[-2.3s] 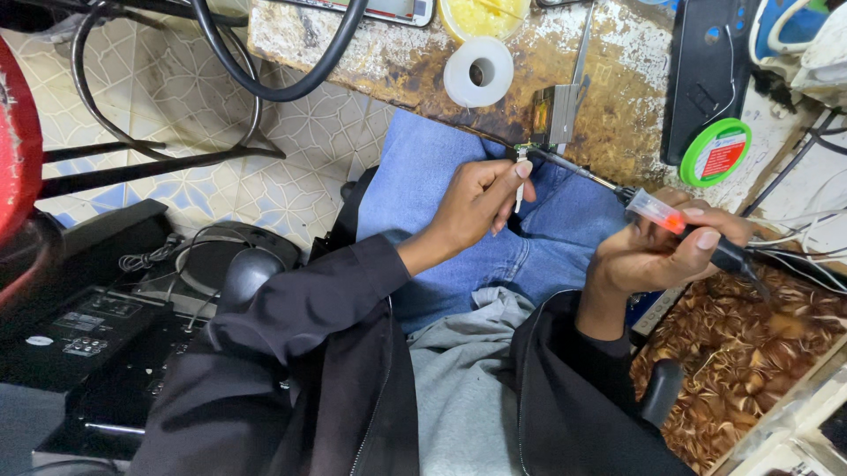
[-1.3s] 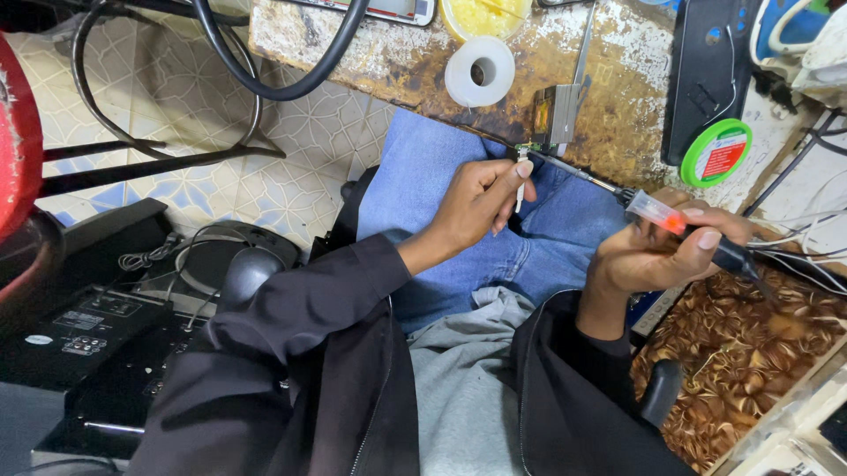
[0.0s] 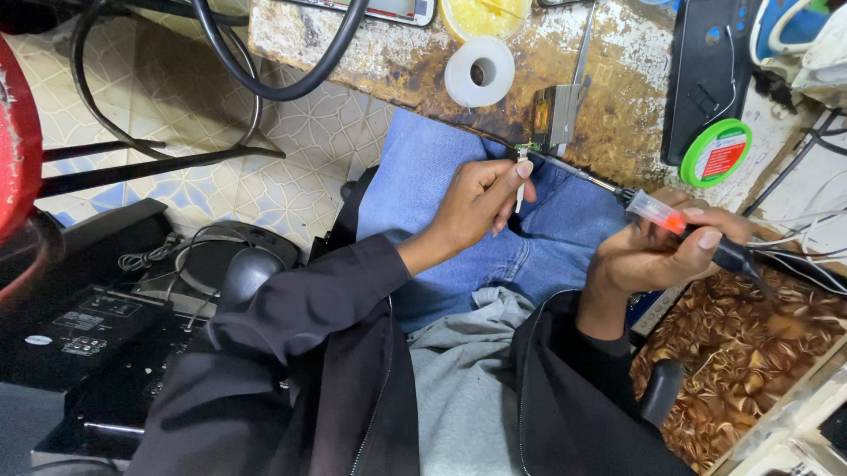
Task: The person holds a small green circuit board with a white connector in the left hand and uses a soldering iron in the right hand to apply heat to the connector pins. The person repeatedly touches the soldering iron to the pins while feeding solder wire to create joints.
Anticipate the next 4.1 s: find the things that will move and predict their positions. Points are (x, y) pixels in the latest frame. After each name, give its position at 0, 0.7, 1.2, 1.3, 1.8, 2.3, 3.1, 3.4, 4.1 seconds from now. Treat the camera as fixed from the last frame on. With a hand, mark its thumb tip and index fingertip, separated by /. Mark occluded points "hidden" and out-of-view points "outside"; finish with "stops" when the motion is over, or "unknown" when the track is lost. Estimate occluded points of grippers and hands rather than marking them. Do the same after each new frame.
soldering iron with clear and black handle: (655, 212) (655, 211) (655, 211) (657, 212) (656, 212) (657, 212) (658, 212) (671, 216) (786, 138)
small green circuit board with white connector: (523, 153) (523, 153) (523, 153) (523, 152) (522, 152) (522, 152) (524, 151) (526, 149) (480, 193)
left hand: (528, 162)/(528, 205) (528, 162)/(528, 205) (528, 163)/(528, 205) (528, 164)/(529, 204) (528, 163)/(529, 206) (528, 163)/(528, 205) (528, 161)/(529, 204) (531, 160)/(530, 203) (486, 200)/(496, 230)
right hand: (714, 233)/(690, 224) (711, 230)/(686, 222) (710, 232)/(687, 221) (712, 232)/(690, 226) (712, 231)/(688, 223) (713, 232)/(689, 224) (716, 235)/(697, 225) (730, 242)/(710, 231) (711, 199)/(768, 185)

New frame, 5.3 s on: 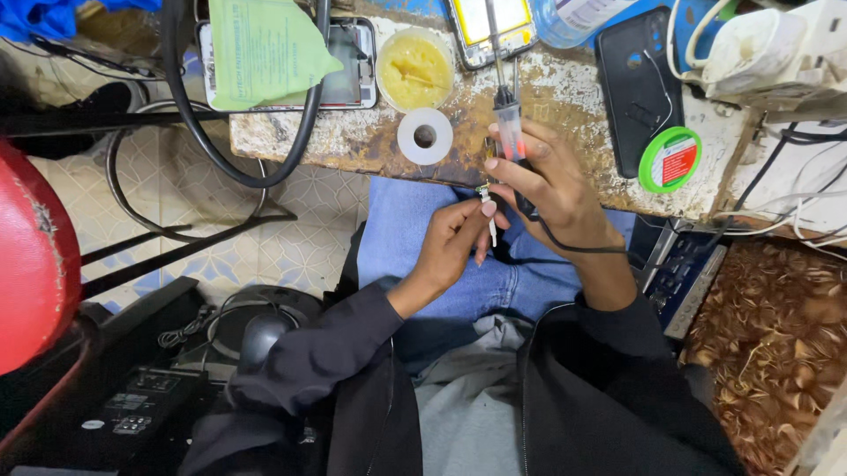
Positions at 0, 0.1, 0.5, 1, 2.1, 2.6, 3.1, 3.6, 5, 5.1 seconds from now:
soldering iron with clear and black handle: (511, 132) (527, 135) (602, 164) (725, 250) (643, 232) (644, 231) (637, 251) (663, 236) (637, 220) (637, 220)
small green circuit board with white connector: (484, 192) (485, 186) (496, 184) stops
small grey metal transformer with yellow coil: (504, 151) (500, 152) (565, 174) (616, 171) stops
left hand: (490, 204)/(507, 225) (489, 202)/(506, 226) (492, 204)/(505, 228) (489, 199)/(506, 216) (491, 191)/(490, 220) (491, 190)/(486, 225) (487, 185)/(474, 227) stops
right hand: (491, 183)/(483, 161) (496, 183)/(492, 164) (556, 204)/(567, 188) (708, 300)/(714, 296) (669, 238)/(671, 232) (671, 239)/(673, 231) (637, 250)/(634, 240) (668, 237)/(678, 228) (660, 225)/(665, 212) (661, 224)/(666, 211)

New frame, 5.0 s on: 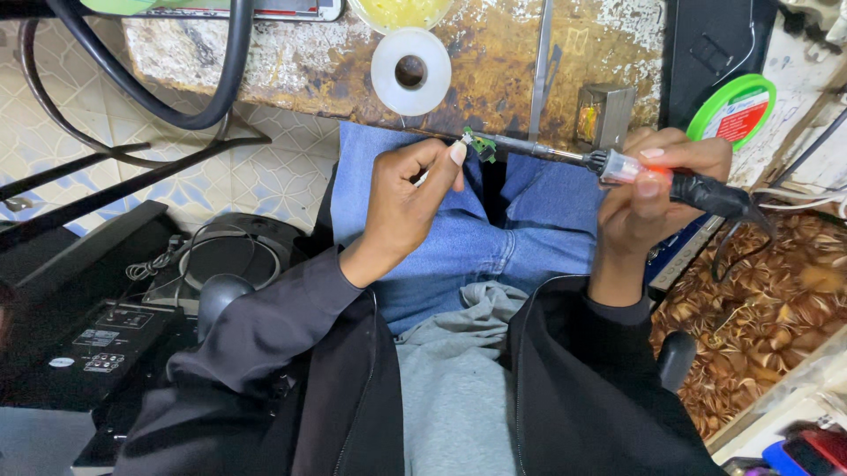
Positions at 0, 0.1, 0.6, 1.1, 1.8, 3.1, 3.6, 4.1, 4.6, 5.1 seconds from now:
soldering iron with clear and black handle: (627, 171) (627, 171) (637, 173) (655, 173) (644, 173) (630, 162) stops
small grey metal transformer with yellow coil: (603, 116) (603, 116) (603, 116) (603, 116) (612, 96) (620, 64) stops
right hand: (652, 173)/(660, 160) (653, 172)/(661, 159) (662, 179)/(670, 165) (688, 195)/(686, 162) (690, 175)/(675, 158) (661, 150)/(664, 153) (661, 154)/(660, 155) stops

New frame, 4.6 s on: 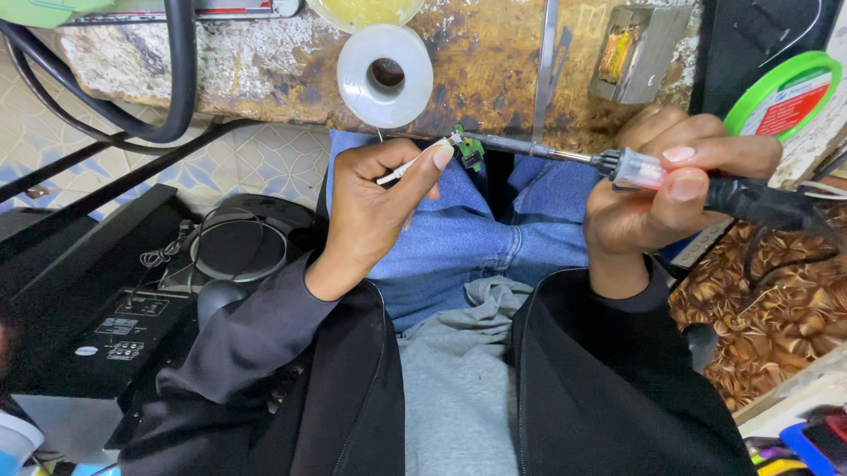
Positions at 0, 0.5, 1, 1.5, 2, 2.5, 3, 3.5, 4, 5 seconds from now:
left hand: (445, 150)/(431, 201) (446, 149)/(431, 203) (445, 148)/(430, 203) (444, 150)/(430, 201) (444, 149)/(430, 200) (445, 150)/(431, 201) (447, 150)/(434, 200) (451, 159)/(440, 202) (447, 157)/(458, 178) (449, 157)/(454, 185)
right hand: (683, 165)/(686, 160) (686, 169)/(683, 161) (687, 167)/(685, 160) (686, 171)/(686, 160) (687, 172)/(685, 160) (686, 174)/(685, 162) (687, 175)/(684, 162) (694, 173)/(690, 165) (688, 183)/(691, 167) (684, 184)/(685, 167)

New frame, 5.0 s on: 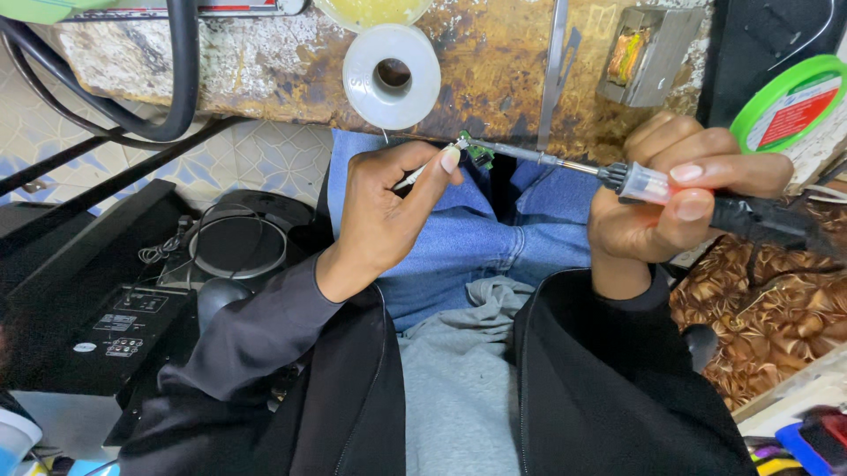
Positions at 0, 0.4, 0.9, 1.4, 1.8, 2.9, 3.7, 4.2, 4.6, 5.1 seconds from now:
soldering iron with clear and black handle: (648, 184) (649, 186) (647, 188) (647, 189) (645, 188) (644, 186) (703, 186) (683, 164) (671, 155) (777, 184)
left hand: (453, 156)/(458, 184) (453, 155)/(457, 186) (454, 156)/(456, 187) (455, 156)/(456, 185) (453, 155)/(456, 186) (453, 155)/(456, 186) (455, 153)/(453, 192) (452, 150)/(444, 192) (451, 147)/(442, 192) (446, 140)/(441, 188)
right hand: (693, 187)/(693, 169) (691, 188)/(694, 172) (694, 194)/(696, 176) (691, 195)/(694, 179) (686, 192)/(689, 176) (689, 198)/(695, 178) (781, 227)/(695, 181) (773, 162)/(714, 152) (750, 149)/(711, 134) (801, 238)/(793, 162)

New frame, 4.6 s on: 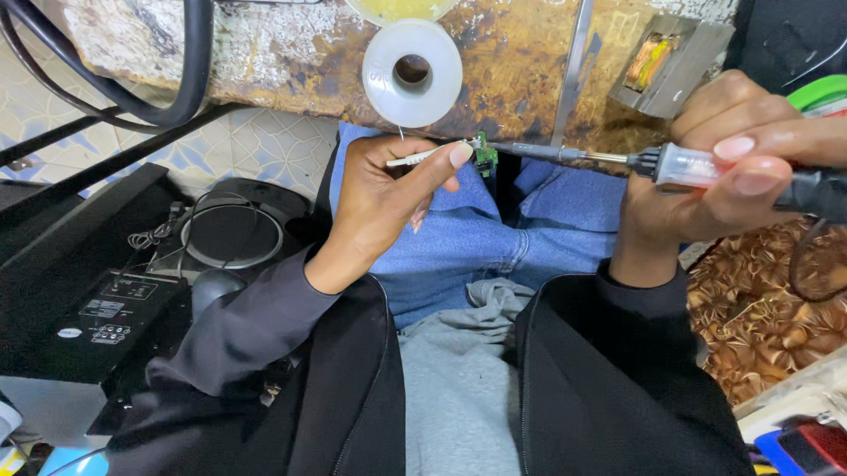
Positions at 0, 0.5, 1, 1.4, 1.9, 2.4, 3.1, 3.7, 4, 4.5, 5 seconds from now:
soldering iron with clear and black handle: (688, 168) (796, 203) (607, 70) (577, 51) (599, 57) (743, 196) (663, 163) (664, 171) stops
small green circuit board with white connector: (482, 152) (479, 144) (467, 137) (468, 152) (477, 154) stops
left hand: (464, 149)/(452, 192) (460, 141)/(451, 189) (448, 131)/(439, 177) (452, 145)/(442, 191) (458, 147)/(448, 192) (462, 148)/(450, 192) (456, 148)/(442, 194) stops
right hand: (771, 167)/(728, 150) (818, 258)/(811, 183) (617, 121)/(654, 57) (587, 83)/(627, 35) (609, 89)/(647, 42) (809, 218)/(789, 177) (695, 165)/(700, 146) (700, 176)/(692, 156) stops

